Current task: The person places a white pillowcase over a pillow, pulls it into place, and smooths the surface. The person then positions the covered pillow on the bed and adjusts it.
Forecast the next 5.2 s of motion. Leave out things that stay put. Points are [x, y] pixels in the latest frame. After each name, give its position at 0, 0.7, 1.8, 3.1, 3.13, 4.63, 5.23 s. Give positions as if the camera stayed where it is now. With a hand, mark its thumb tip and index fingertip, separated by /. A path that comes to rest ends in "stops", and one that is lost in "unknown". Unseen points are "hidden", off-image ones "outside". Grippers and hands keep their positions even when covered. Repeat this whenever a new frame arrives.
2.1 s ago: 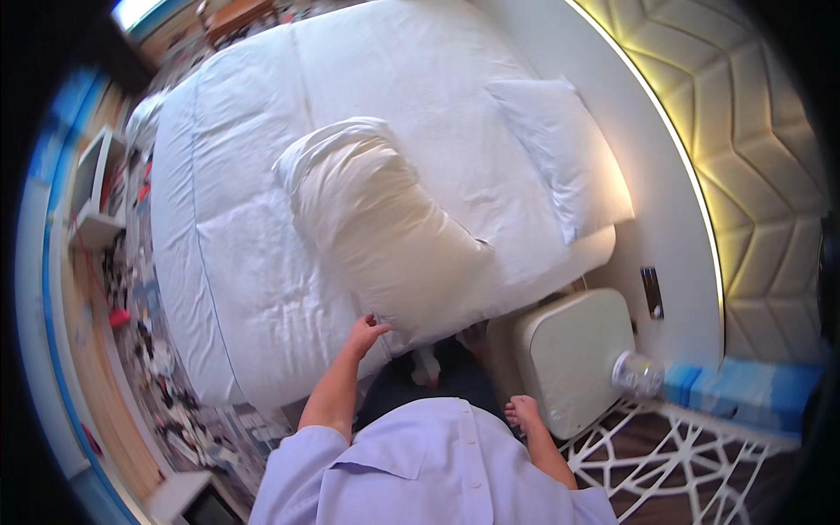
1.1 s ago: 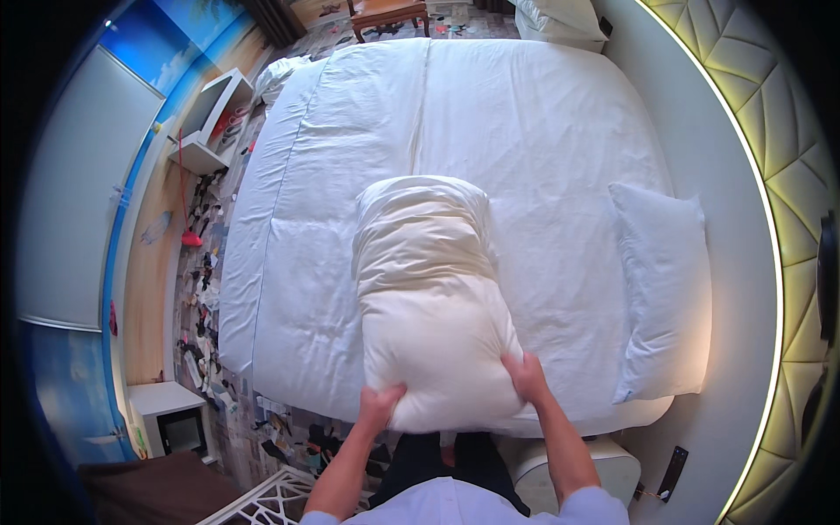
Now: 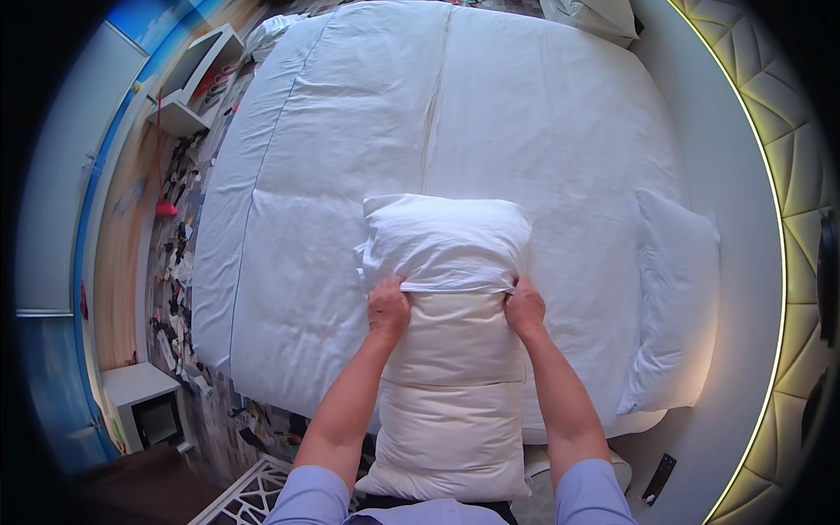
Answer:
cream pillow: [451, 367] [451, 373] [458, 384] [447, 440] [446, 440] [456, 438] [478, 413]
white pillowcase: [449, 244] [453, 259] [469, 270] [462, 317] [471, 314] [459, 312] [477, 270]
left hand: [401, 291]/[400, 282] [388, 300]/[384, 292] [392, 345]/[392, 342] [398, 378]/[397, 377] [399, 378]/[398, 378] [387, 229]/[408, 239] [416, 167]/[433, 172]
right hand: [515, 292]/[518, 284] [522, 313]/[527, 306] [526, 368]/[527, 358] [510, 413]/[504, 412] [512, 412]/[507, 411] [556, 265]/[521, 270] [573, 207]/[557, 199]

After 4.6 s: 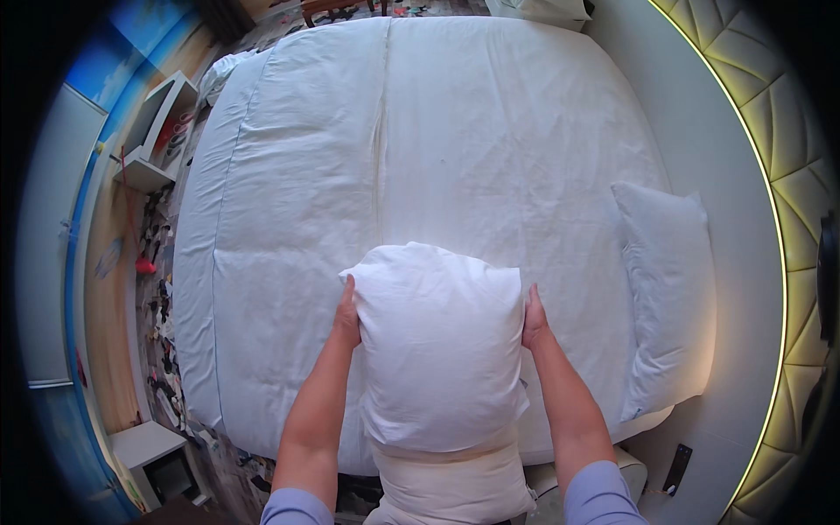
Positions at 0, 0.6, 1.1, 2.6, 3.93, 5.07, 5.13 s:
cream pillow: [449, 479] [455, 471] [446, 466] [459, 465] [450, 466] [453, 481] [456, 484]
white pillowcase: [438, 348] [446, 309] [437, 309] [446, 308] [442, 334] [443, 345] [445, 348]
left hand: [348, 274]/[376, 279] [363, 209]/[383, 211] [349, 329]/[347, 321] [386, 386]/[389, 388] [378, 418]/[372, 406] [408, 429]/[392, 438] [409, 437]/[393, 444]
right hand: [536, 284]/[500, 293] [544, 225]/[525, 217] [532, 335]/[530, 324] [505, 397]/[505, 392] [514, 407]/[516, 399] [525, 406]/[523, 407] [522, 432]/[523, 432]

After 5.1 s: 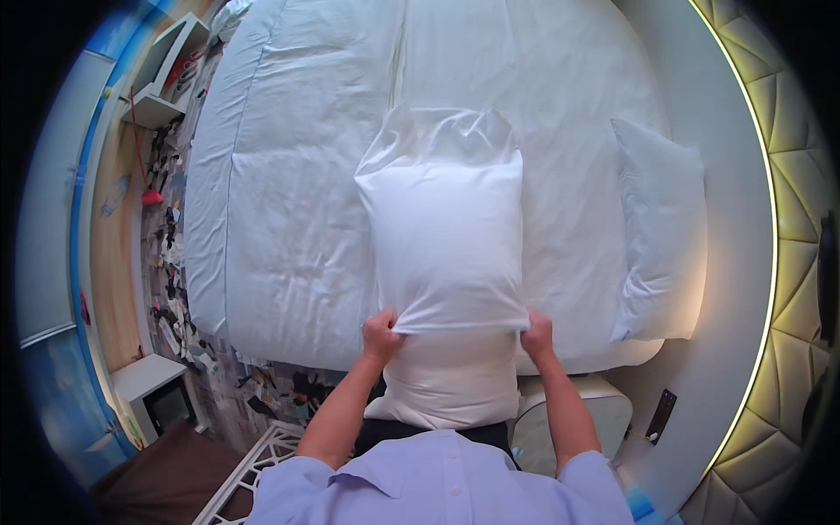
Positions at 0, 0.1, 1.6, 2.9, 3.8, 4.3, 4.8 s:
white pillowcase: [446, 234] [448, 237] [455, 254] [454, 260] [464, 258] [471, 262] [468, 271]
left hand: [409, 311]/[393, 322] [409, 320]/[393, 328] [405, 315]/[402, 305] [391, 188]/[403, 190] [394, 186]/[415, 181] [448, 223]/[447, 230] [439, 216]/[443, 218]
right hand: [522, 300]/[520, 302] [518, 328]/[519, 328] [508, 330]/[507, 321] [522, 214]/[512, 207] [543, 219]/[548, 215] [461, 199]/[462, 174] [462, 207]/[460, 197]

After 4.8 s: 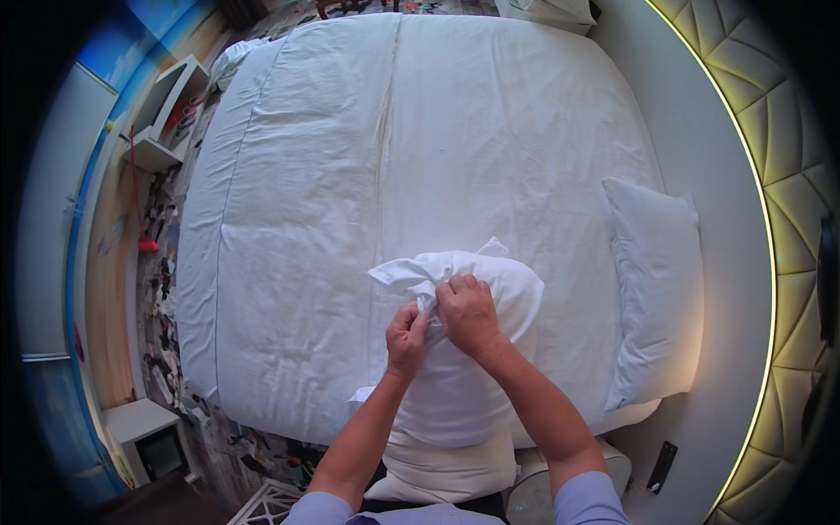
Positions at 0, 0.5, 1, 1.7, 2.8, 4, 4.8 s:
cream pillow: [446, 470] [448, 468] [445, 463] [452, 466] [456, 469] [433, 474] [438, 447]
white pillowcase: [453, 365] [457, 380] [446, 362] [442, 339] [441, 334] [450, 335] [449, 324]
left hand: [423, 313]/[427, 315] [428, 306]/[430, 291] [413, 310]/[411, 300] [390, 357]/[385, 360] [422, 438]/[427, 425] [432, 419]/[426, 407] [378, 376]/[387, 374]
right hand: [446, 305]/[444, 296] [432, 328]/[439, 328] [436, 335]/[440, 315] [506, 345]/[506, 341] [487, 423]/[486, 411] [457, 453]/[466, 449] [491, 391]/[484, 386]

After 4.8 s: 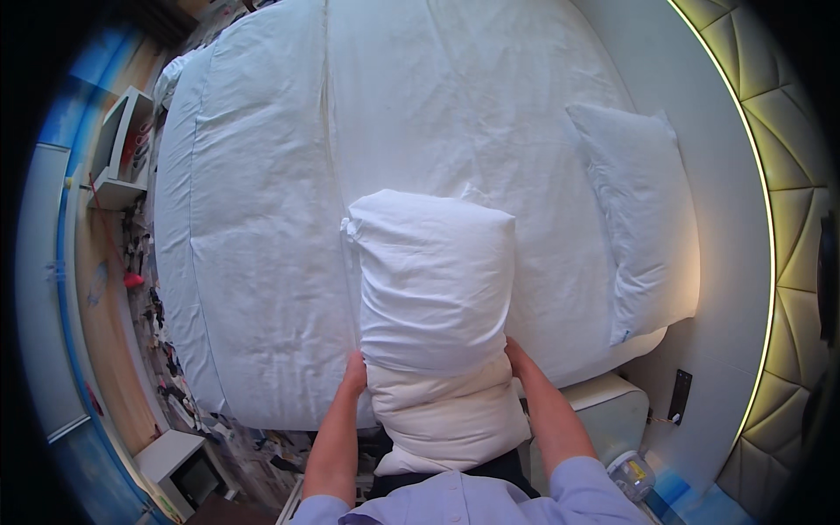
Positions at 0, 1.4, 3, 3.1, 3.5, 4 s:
cream pillow: [446, 409] [474, 362] [460, 381] [468, 382] [492, 432] [494, 426]
white pillowcase: [433, 282] [458, 245] [463, 295] [462, 300] [503, 329] [504, 332]
left hand: [372, 350]/[382, 345] [336, 362]/[336, 358] [339, 328]/[345, 331] [356, 358]/[357, 364] [300, 381]/[304, 378] [327, 393]/[331, 398]
right hand: [489, 344]/[482, 339] [586, 349]/[593, 350] [589, 315]/[569, 326] [582, 331]/[578, 318] [624, 350]/[601, 358] [612, 377]/[593, 392]

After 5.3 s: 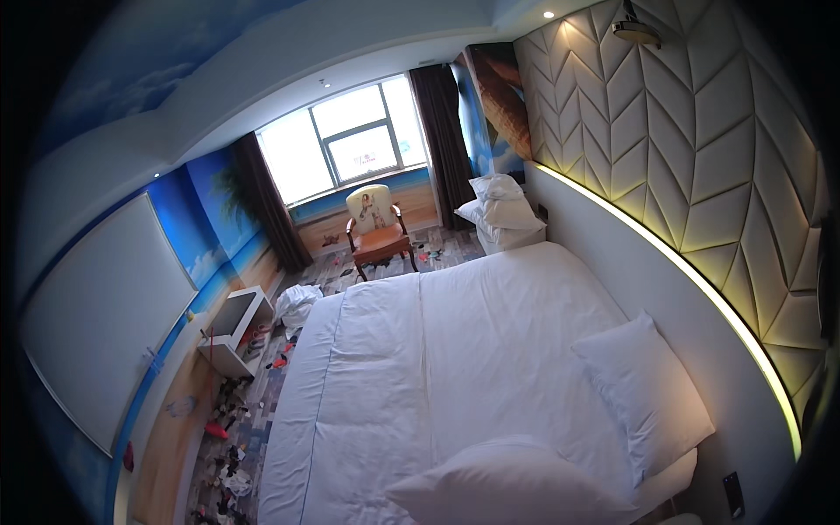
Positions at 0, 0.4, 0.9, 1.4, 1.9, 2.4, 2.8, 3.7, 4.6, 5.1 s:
cream pillow: [509, 491] [499, 412] [493, 423] [477, 356] [489, 478] [488, 497] [491, 499] [505, 505] [501, 507] [507, 511]
white pillowcase: [512, 442] [507, 502] [498, 499] [492, 439] outside [513, 440] [512, 441] [529, 432] [513, 449] [505, 451]
left hand: [435, 497]/[436, 496] [429, 452]/[428, 442] [407, 446]/[410, 431] [384, 395]/[376, 386] [413, 515]/[414, 500] [417, 510]/[423, 496] [429, 493]/[432, 480] [486, 463]/[474, 454] [423, 484]/[420, 484] [427, 477]/[422, 476]
right hand: [565, 479]/[569, 474] [577, 408]/[579, 405] [582, 416]/[575, 400] [584, 330]/[577, 313] [581, 472]/[572, 457] [569, 496]/[566, 494] [550, 481]/[551, 476] [493, 447]/[501, 450] [546, 488]/[545, 496] [581, 473]/[577, 486]

